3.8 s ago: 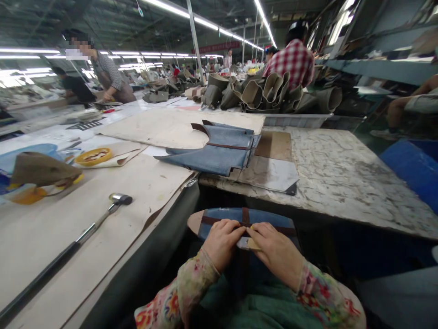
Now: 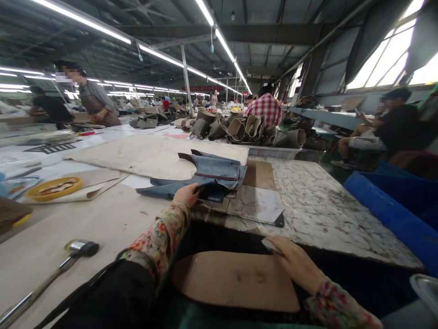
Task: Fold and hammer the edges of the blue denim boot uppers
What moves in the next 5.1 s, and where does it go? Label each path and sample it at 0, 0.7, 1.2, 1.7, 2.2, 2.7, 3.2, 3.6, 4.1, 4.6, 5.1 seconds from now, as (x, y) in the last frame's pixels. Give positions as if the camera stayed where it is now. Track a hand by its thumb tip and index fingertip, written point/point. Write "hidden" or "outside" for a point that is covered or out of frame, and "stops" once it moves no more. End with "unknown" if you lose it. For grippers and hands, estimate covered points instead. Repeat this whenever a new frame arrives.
small metal folding tool: (271, 247) hidden hidden (249, 195) (268, 201) (299, 211) (304, 248) (303, 274) (313, 308) (315, 305) (316, 286)
blue denim boot upper: (201, 188) (204, 189) (174, 156) (174, 117) (233, 163) (219, 230) (238, 299) (243, 306) (252, 292) (240, 284) (241, 287)
left hand: (202, 190)/(201, 191) (200, 182)/(198, 187) (158, 146)/(153, 153) (112, 33)/(116, 70) (113, 191)/(125, 176) (135, 269)/(135, 244) (177, 304)/(176, 284) (114, 274)/(100, 249) (244, 287)/(254, 265) (276, 303)/(286, 282) (278, 298)/(280, 278)
right hand: (274, 249)/(263, 242) (222, 204)/(222, 199) (223, 202)/(223, 199) (241, 198)/(239, 193) (323, 179)/(338, 192) (277, 218)/(278, 217) (288, 251)/(283, 245) (296, 276)/(290, 268) (301, 307)/(295, 292) (303, 301)/(294, 283) (304, 278)/(294, 266)

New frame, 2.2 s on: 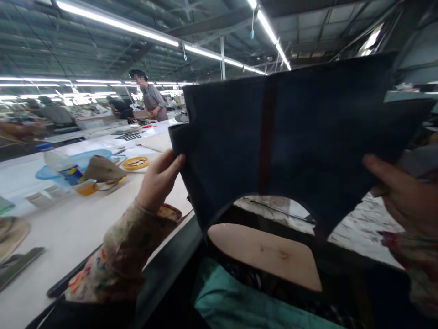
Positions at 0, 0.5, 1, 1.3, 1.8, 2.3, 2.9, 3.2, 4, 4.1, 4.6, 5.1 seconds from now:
small metal folding tool: (298, 184) (328, 191) (332, 233) (328, 259) (336, 294) (338, 290) (342, 274) (341, 275) (294, 255) (289, 253) (273, 250) (272, 251)
blue denim boot upper: (267, 142) (249, 198) (260, 256) (264, 266) (273, 257) (263, 250) (263, 253) (265, 256) (265, 251) (264, 250) (264, 257) (263, 256)
left hand: (188, 156)/(190, 149) (188, 216)/(186, 203) (212, 251)/(211, 239) (180, 212)/(171, 197) (266, 249)/(277, 236) (296, 273)/(308, 259) (298, 272)/(303, 258) (324, 286)/(321, 263) (281, 264)/(289, 255) (275, 261)/(284, 254) (251, 265)/(263, 252) (253, 258)/(258, 249)
right hand: (362, 164)/(378, 178) (303, 193)/(306, 197) (313, 232)/(309, 228) (320, 259)/(314, 253) (322, 288)/(318, 277) (325, 282)/(317, 268) (329, 264)/(320, 254) (341, 278)/(335, 260) (298, 265)/(290, 252) (291, 262)/(283, 251) (277, 258)/(270, 245) (275, 256)/(268, 250)

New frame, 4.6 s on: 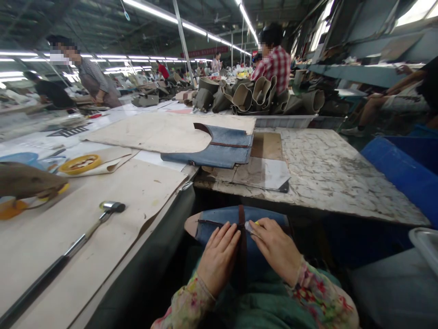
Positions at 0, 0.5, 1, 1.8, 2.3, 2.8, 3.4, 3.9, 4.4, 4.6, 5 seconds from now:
black-handled mallet: (67, 256) (67, 256) (67, 256) (67, 256) (67, 256) (67, 256) (67, 256) (67, 256) (63, 261) (71, 255) (192, 265)
small metal folding tool: (250, 228) (249, 230) (247, 230) (244, 223) (247, 219) (222, 225) (203, 224) (254, 226) (284, 234) (275, 248) (277, 252)
left hand: (231, 248)/(241, 233) (232, 241)/(236, 231) (237, 239)/(244, 234) (236, 241)/(242, 229) (228, 240)/(234, 228) (214, 237)/(220, 225) (196, 237)/(199, 225) (180, 239)/(183, 228) (60, 270)/(54, 268) (80, 258)/(77, 265) (192, 270)/(192, 285)
right hand: (254, 235)/(248, 224) (252, 234)/(245, 229) (250, 234)/(244, 232) (251, 226)/(243, 218) (256, 223)/(246, 216) (225, 232)/(219, 227) (206, 230)/(201, 229) (263, 236)/(254, 223) (283, 252)/(275, 230) (279, 261)/(271, 238) (283, 263)/(274, 242)

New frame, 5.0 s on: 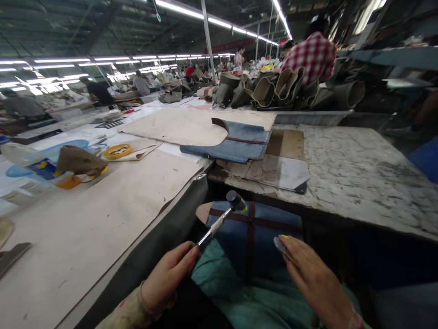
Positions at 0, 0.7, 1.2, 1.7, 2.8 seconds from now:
black-handled mallet: (199, 244) (210, 252) (168, 221) (122, 217) (122, 217)
small metal folding tool: (283, 249) (283, 250) (285, 250) (291, 237) (310, 241)
left hand: (199, 247)/(198, 260) (210, 257)/(208, 266) (173, 230)/(171, 228) (179, 228)/(181, 216) (233, 226)/(238, 216)
right hand: (287, 260)/(280, 239) (290, 261)/(280, 240) (299, 262)/(284, 239) (293, 244)/(288, 228) (308, 246)/(304, 234)

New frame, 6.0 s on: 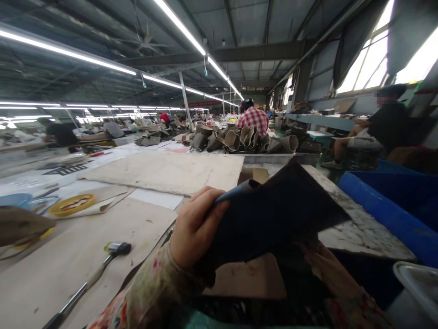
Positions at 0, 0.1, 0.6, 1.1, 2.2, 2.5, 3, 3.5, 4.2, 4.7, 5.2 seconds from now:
small metal folding tool: hidden hidden (326, 190) (265, 223) (303, 305) (298, 304) (299, 306) (300, 314) (295, 271) (276, 271) (254, 271)
blue denim boot upper: (270, 219) (279, 227) (219, 176) (232, 269) (243, 284) (236, 283) (237, 284) (235, 282) (236, 283) (234, 279) (232, 281)
left hand: (225, 203)/(230, 204) (219, 210)/(223, 210) (128, 191)/(131, 181) (181, 293)/(180, 278) (236, 278)/(245, 260) (250, 285)/(261, 267) (252, 288)/(259, 274) (270, 291)/(270, 270) (289, 295)/(284, 274) (270, 289)/(271, 272) (245, 287)/(250, 272)
right hand: (301, 243)/(295, 236) (304, 230)/(294, 227) (295, 187)/(294, 189) (252, 225)/(261, 232) (294, 307)/(290, 287) (292, 305)/(288, 293) (293, 306)/(288, 294) (296, 316)/(289, 297) (299, 285)/(293, 264) (279, 281)/(271, 268) (259, 283)/(252, 269)

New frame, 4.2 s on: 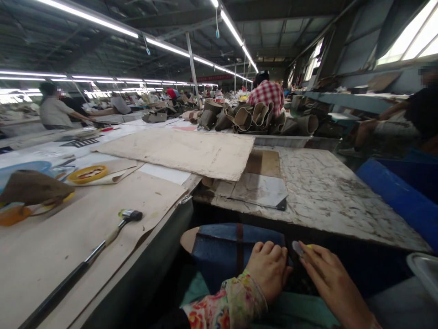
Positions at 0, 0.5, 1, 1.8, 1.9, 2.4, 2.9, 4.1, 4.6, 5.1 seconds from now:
small metal folding tool: (300, 250) (281, 249) (258, 246) (248, 248) (248, 248) (246, 248) (244, 248) (254, 246) (226, 240) hidden
left hand: (292, 271)/(289, 252) (274, 263)/(275, 249) (248, 259)/(254, 247) (232, 267)/(237, 249) (232, 267)/(236, 249) (229, 250)/(231, 249) (234, 256)/(240, 249) (233, 256)/(238, 244) (219, 253)/(225, 240) (194, 251)/(198, 238)
right hand: (303, 263)/(298, 244) (283, 257)/(276, 246) (263, 257)/(256, 244) (252, 256)/(246, 246) (253, 256)/(246, 247) (249, 252)/(242, 247) (247, 253)/(240, 249) (260, 251)/(251, 245) (230, 245)/(223, 244) (204, 246)/(197, 241)

